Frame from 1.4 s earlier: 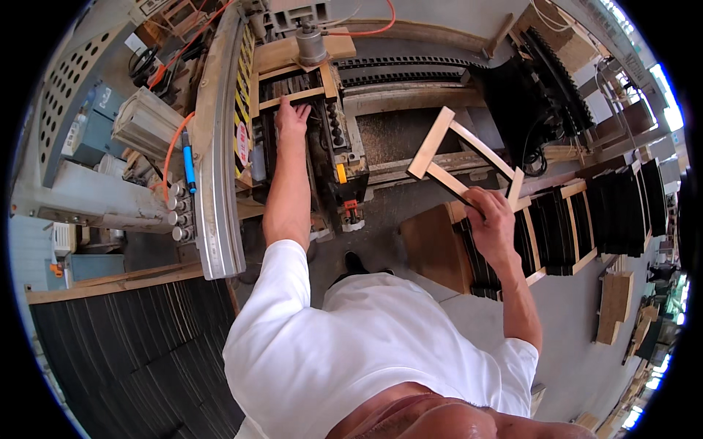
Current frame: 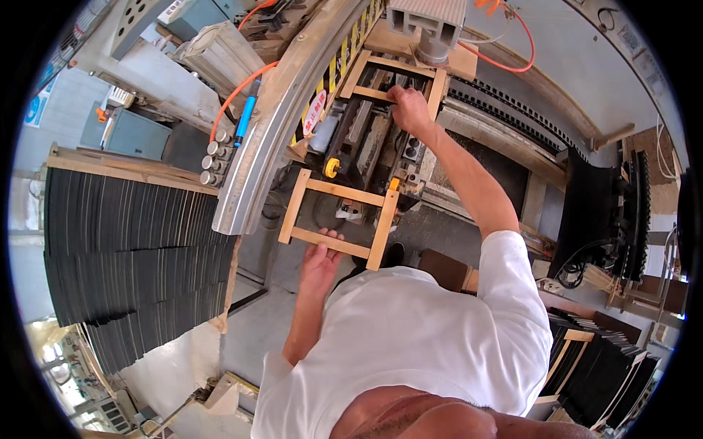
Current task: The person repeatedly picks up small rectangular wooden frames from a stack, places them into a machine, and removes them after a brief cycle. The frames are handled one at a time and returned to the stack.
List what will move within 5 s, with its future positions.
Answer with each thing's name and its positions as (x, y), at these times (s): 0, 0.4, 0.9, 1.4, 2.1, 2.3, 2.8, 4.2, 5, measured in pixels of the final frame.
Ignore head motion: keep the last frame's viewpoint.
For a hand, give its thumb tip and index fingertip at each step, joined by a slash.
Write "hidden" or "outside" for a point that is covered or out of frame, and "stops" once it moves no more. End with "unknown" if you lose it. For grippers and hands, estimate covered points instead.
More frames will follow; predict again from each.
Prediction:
small rectangular wooden frame: (338, 219) (317, 226) (305, 237) (323, 242) (302, 244) (261, 271) (120, 374) hidden hidden
small rectangular wooden frame: (394, 82) (394, 76) (398, 73) (394, 73) (395, 71) (396, 70) (401, 67) (398, 72) (398, 72)
small rectangular wooden frame: hidden hidden hidden hidden hidden hidden hidden (491, 364) (520, 324)
left hand: (323, 244)/(326, 230) (304, 246)/(307, 235) (297, 247)/(299, 242) (317, 248)/(318, 246) (300, 258)/(300, 255) (257, 290)/(255, 281) (123, 400)/(121, 388) (298, 295)/(298, 296) (377, 107)/(382, 113)
right hand: (397, 106)/(392, 96) (394, 95)/(392, 88) (396, 97)/(395, 86) (396, 94)/(391, 86) (397, 90)/(396, 79) (395, 89)/(394, 78) (396, 80)/(399, 73) (492, 322)/(510, 316) (491, 351)/(502, 346)

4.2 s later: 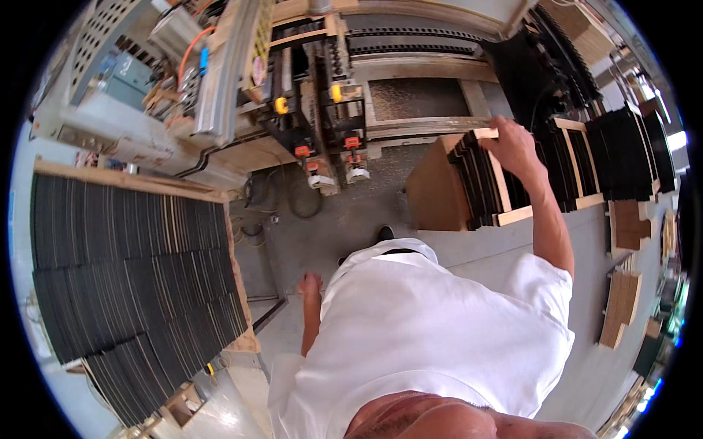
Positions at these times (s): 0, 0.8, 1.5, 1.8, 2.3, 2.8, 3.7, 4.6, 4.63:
small rectangular wooden frame: (301, 32) (301, 32) (304, 49) (304, 53) (304, 83) (298, 134) (282, 193) (298, 187) (298, 188)
small rectangular wooden frame: (514, 176) (507, 125) (368, 40) (311, 48) (306, 41) (299, 41) (299, 31) stops
left hand: (311, 274)/(312, 276) (297, 57)/(303, 65) (305, 65)/(313, 68) (310, 82)/(311, 76) (299, 108)/(301, 102) (296, 170)/(294, 162) (283, 213)/(284, 210) (297, 207)/(299, 205) (297, 207)/(299, 205)
right hand: (484, 140)/(494, 126) (504, 162)/(508, 151) (380, 70)/(375, 60) (320, 71)/(317, 61) (316, 55)/(310, 48) (308, 54)/(301, 50) (307, 46)/(302, 40) stops

